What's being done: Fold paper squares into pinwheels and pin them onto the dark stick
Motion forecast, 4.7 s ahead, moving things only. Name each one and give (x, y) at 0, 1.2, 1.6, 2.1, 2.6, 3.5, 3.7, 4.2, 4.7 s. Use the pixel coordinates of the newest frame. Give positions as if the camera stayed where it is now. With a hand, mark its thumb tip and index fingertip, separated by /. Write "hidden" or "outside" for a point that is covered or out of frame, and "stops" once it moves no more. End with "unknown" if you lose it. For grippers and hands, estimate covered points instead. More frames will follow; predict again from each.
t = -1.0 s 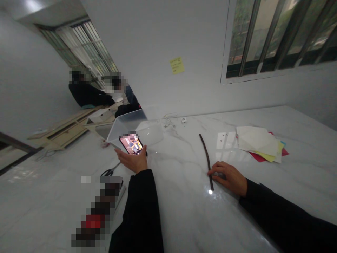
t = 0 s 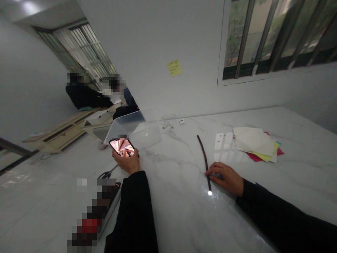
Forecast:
dark stick: (206, 162) (206, 162) (206, 162) (207, 163) (218, 182) (220, 185) stops
white paper square: (249, 138) (249, 138) (249, 138) (249, 138) (246, 138) (217, 141) (204, 155) (206, 159) (206, 159)
left hand: (137, 149)/(115, 150) (139, 149)/(112, 151) (168, 144)/(163, 137) (213, 172)/(212, 162) (232, 198)/(229, 173) (200, 155)/(204, 156) (194, 150)/(200, 151) (199, 153)/(202, 152) (202, 155)/(202, 152)
right hand: (211, 177)/(206, 176) (211, 177)/(206, 176) (212, 177)/(205, 175) (232, 146)/(231, 137) (243, 147)/(245, 140) (232, 137)/(230, 135) (214, 149)/(213, 148) (212, 155)/(211, 154) (210, 155)/(211, 160)

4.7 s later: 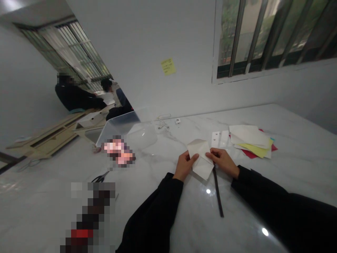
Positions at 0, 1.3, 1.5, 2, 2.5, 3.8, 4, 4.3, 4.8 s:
white paper square: (202, 159) (208, 150) (207, 152) (204, 155) (202, 158) (204, 153) (204, 153) (203, 154) (202, 157)
left hand: (199, 155)/(198, 151) (199, 159)/(199, 146) (208, 167)/(208, 157) (203, 159)/(194, 144) (203, 159)/(194, 146) (202, 157)/(199, 149) (203, 158)/(199, 150) (203, 158)/(200, 150) (204, 158)/(202, 154)
right hand: (207, 154)/(208, 159) (212, 148)/(210, 150) (210, 150)/(208, 151) (207, 156)/(205, 155) (208, 156)/(204, 152) (208, 152)/(208, 155) (208, 153)/(208, 156) (208, 154)/(210, 157) (207, 156)/(209, 159)

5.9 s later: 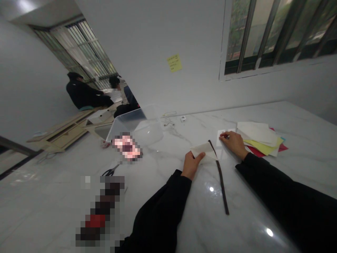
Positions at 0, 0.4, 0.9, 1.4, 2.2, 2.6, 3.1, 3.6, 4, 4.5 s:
dark stick: (221, 177) (221, 177) (221, 177) (221, 177) (221, 177) (221, 177) (221, 177) (221, 177) (221, 177) (210, 152)
white paper square: (204, 153) (203, 152) (203, 152) (206, 153) (209, 154) (211, 154) (211, 154) (212, 156) (224, 146) (229, 146)
left hand: (204, 153)/(203, 149) (202, 153)/(202, 149) (204, 152)/(202, 149) (210, 155)/(208, 150) (211, 156)/(210, 152) (211, 157)/(211, 154) (211, 156)/(210, 152) (212, 157)/(211, 154) (205, 146)/(204, 146) (213, 155)/(215, 148)
right hand: (221, 137)/(221, 137) (227, 135)/(227, 136) (227, 143)/(227, 145) (214, 155)/(213, 155) (213, 156)/(212, 156) (214, 157)/(216, 140) (213, 156)/(212, 151) (213, 158)/(210, 153) (224, 147)/(222, 146) (228, 146)/(223, 146)

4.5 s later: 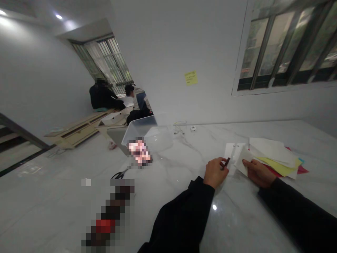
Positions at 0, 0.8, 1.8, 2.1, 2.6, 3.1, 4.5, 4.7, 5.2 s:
dark stick: (224, 165) (237, 205) (214, 191) (213, 192) (213, 197) (214, 194) (219, 191) stops
white paper square: (244, 160) (243, 163) (241, 167) (240, 165) (235, 168) (239, 158) (227, 146) stops
left hand: (226, 168)/(228, 161) (228, 169)/(224, 155) (226, 174)/(231, 164) (227, 175)/(231, 165) (229, 177)/(231, 171) (227, 175)/(229, 167) (223, 167)/(221, 160) stops
right hand: (242, 161)/(237, 159) (238, 169)/(236, 168) (238, 168)/(237, 166) (238, 168)/(236, 166) (238, 170)/(233, 167) (242, 159)/(239, 156) (237, 173)/(229, 169) (236, 175)/(230, 178) (238, 173)/(234, 175)

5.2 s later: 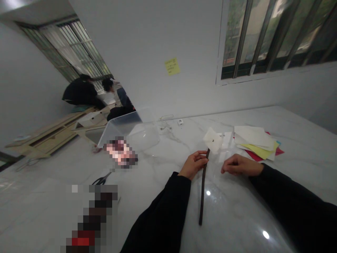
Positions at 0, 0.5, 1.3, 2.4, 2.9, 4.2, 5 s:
white paper square: (213, 141) (214, 141) (216, 141) (219, 143) (220, 142) (214, 142) (217, 144)
small push pin: (213, 141) (214, 141) (216, 141) (219, 143) (220, 143) (214, 141) (216, 143)
right hand: (223, 164)/(220, 165) (233, 144)/(236, 135) (227, 162)/(223, 157) (231, 159)/(229, 160) (237, 147)/(241, 134) (235, 161)/(230, 163) (239, 148)/(237, 139)

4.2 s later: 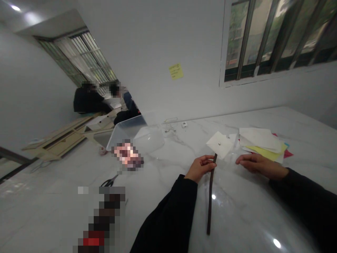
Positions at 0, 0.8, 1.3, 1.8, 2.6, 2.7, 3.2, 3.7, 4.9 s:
white paper square: (220, 144) (222, 146) (222, 146) stops
small push pin: (220, 143) (222, 145) (222, 145) (224, 146) stops
right hand: (241, 163)/(236, 165) (245, 150)/(243, 141) (240, 155)/(237, 151) (242, 153)/(246, 136) (241, 157)/(241, 162) (243, 151)/(241, 147) (240, 172)/(241, 178) (244, 174)/(235, 167) (239, 192)/(233, 197)

